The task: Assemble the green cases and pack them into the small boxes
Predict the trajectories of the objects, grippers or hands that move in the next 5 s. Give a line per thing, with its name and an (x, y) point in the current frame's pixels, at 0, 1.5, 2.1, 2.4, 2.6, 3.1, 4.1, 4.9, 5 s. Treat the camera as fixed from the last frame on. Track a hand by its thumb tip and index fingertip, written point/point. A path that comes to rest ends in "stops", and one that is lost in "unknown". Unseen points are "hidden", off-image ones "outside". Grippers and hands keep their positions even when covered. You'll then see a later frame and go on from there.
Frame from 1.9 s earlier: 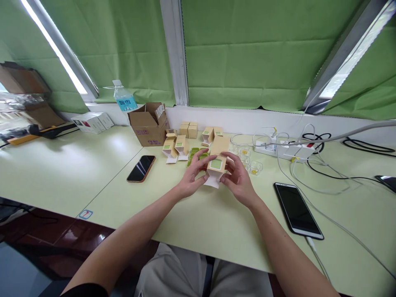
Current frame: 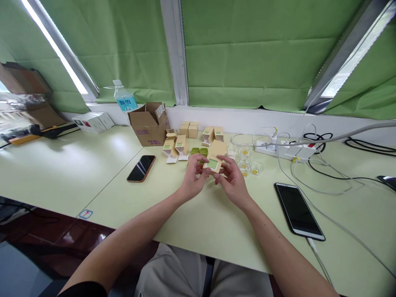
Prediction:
small tan carton with green label: (215, 159) (212, 189) stops
green plastic case base: (193, 165) (193, 165) (193, 165) (192, 161) (195, 154) (218, 153) (222, 168) (220, 165) (219, 164)
small yellow insert: hidden hidden hidden hidden (226, 153) (229, 161) hidden (221, 164) (220, 163)
left hand: (210, 167)/(207, 162) (189, 160)/(192, 154) (197, 169)/(187, 161) (193, 165)/(190, 157) (195, 160)/(194, 149) (212, 161)/(220, 146) (216, 171)/(224, 160) (219, 171)/(222, 156) (219, 171)/(221, 155)
right hand: (213, 172)/(217, 157) (228, 169)/(223, 171) (215, 162)/(214, 162) (220, 157)/(217, 158) (228, 150)/(225, 151) (234, 164)/(229, 160) (231, 167)/(223, 167) (228, 174)/(223, 166) (226, 175)/(221, 166)

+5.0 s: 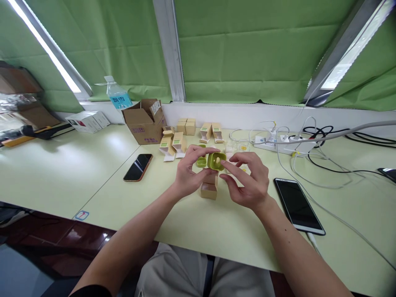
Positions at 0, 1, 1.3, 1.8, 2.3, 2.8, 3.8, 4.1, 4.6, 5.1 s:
green plastic case base: (216, 161) (217, 163) (216, 163) (200, 148) (202, 150) (216, 159) (220, 164) stops
small yellow insert: (218, 160) hidden hidden (201, 148) (202, 150) hidden hidden hidden hidden hidden
pale pink rounded insert: hidden hidden hidden (231, 178) (227, 168) (227, 160) stops
left hand: (216, 168)/(218, 152) (215, 171)/(217, 154) (213, 169)/(217, 154) (206, 156)/(197, 141) (208, 159)/(199, 143) (215, 167)/(218, 148) (214, 168)/(224, 155) (215, 168)/(224, 155) (213, 168)/(225, 154) (213, 168)/(224, 152)
right hand: (224, 172)/(218, 163) (221, 173)/(213, 164) (221, 172)/(211, 165) (233, 178)/(232, 173) (228, 171)/(229, 165) (227, 160)/(226, 157) stops

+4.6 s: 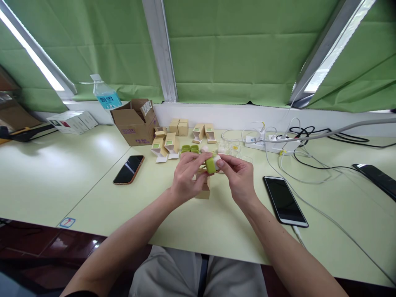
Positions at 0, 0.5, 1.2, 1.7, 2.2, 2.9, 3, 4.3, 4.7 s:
green plastic case base: (211, 166) (210, 165) (202, 162) (203, 164) (201, 164) (199, 165) (199, 165) (183, 150) (185, 146)
pale pink rounded insert: (217, 162) (217, 162) (207, 165) (206, 167) (204, 167) (202, 167) (202, 167) (184, 146) (190, 144)
clear plastic lid with yellow sticker: (245, 163) (245, 163) (245, 163) (245, 163) (245, 163) (245, 163) (245, 163) (247, 162) (236, 151)
left hand: (204, 168)/(215, 154) (205, 169)/(214, 153) (208, 170)/(213, 149) (209, 174)/(213, 157) (208, 176)/(212, 154) (208, 175)/(213, 155) (208, 175)/(213, 156) (176, 140)/(186, 140) (186, 146)/(188, 134)
right hand: (216, 160)/(214, 157) (215, 160)/(214, 157) (211, 170)/(206, 157) (209, 172)/(206, 160) (208, 172)/(202, 159) (207, 171)/(200, 155) (207, 171)/(199, 155) (252, 165)/(249, 165) (232, 154)/(242, 147)

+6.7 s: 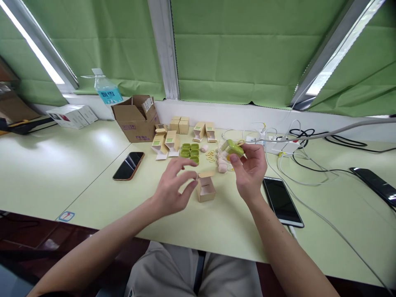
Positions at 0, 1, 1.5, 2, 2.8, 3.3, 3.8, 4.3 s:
small tan carton with green label: (206, 188) (200, 185) (198, 184) (198, 185) (200, 182) stops
green plastic case base: (235, 149) (203, 174) (202, 178) (200, 179) hidden hidden hidden hidden
left hand: (196, 182)/(200, 177) (196, 182)/(203, 164) (196, 181)/(203, 162) (196, 180)/(203, 162) (197, 176)/(198, 175) (199, 179)/(198, 179) (196, 179)/(197, 182) (199, 182)/(200, 180)
right hand: (230, 154)/(240, 149) (204, 180)/(206, 175) (204, 184)/(197, 174) (203, 184)/(197, 178) (203, 178)/(204, 174) (206, 179)/(205, 179) (208, 175)/(206, 180) (204, 177)/(205, 186)

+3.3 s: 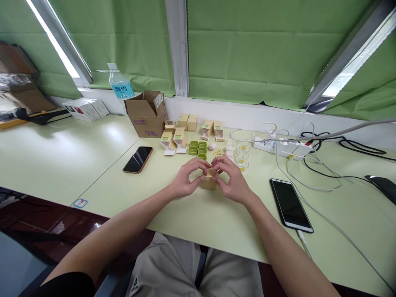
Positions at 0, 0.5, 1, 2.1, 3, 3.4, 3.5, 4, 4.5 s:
small tan carton with green label: (209, 180) (209, 179) (209, 179) (204, 106) hidden hidden hidden hidden (203, 120)
left hand: (207, 176)/(206, 176) (205, 176)/(205, 178) (208, 179)/(209, 177) (207, 113)/(206, 103) (207, 119)/(207, 114) (205, 122)/(206, 116) (205, 123)/(205, 117) (206, 122)/(203, 117) (203, 133)/(200, 135)
right hand: (214, 177)/(213, 177) (216, 172)/(214, 178) (213, 174)/(213, 183) (222, 176)/(217, 180) (216, 182)/(213, 183) (214, 182)/(212, 183) (215, 181)/(212, 183) (214, 182)/(212, 184) (218, 176)/(217, 179)

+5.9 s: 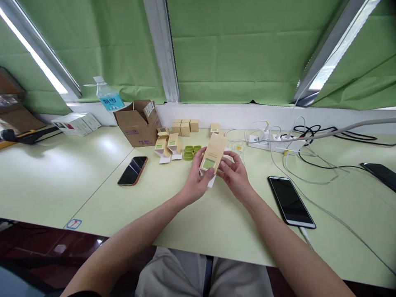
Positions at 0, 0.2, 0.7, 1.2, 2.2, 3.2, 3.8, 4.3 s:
left hand: (214, 167)/(206, 146) (215, 167)/(207, 147) (207, 162)/(207, 149) (208, 168)/(210, 153) (210, 173)/(211, 151) (212, 169)/(207, 154) (212, 167)/(208, 156) (208, 165)/(208, 156)
right hand: (220, 162)/(225, 155) (217, 163)/(225, 154) (220, 161)/(226, 155) (211, 171)/(215, 156) (218, 164)/(218, 152) (215, 166)/(214, 156) stops

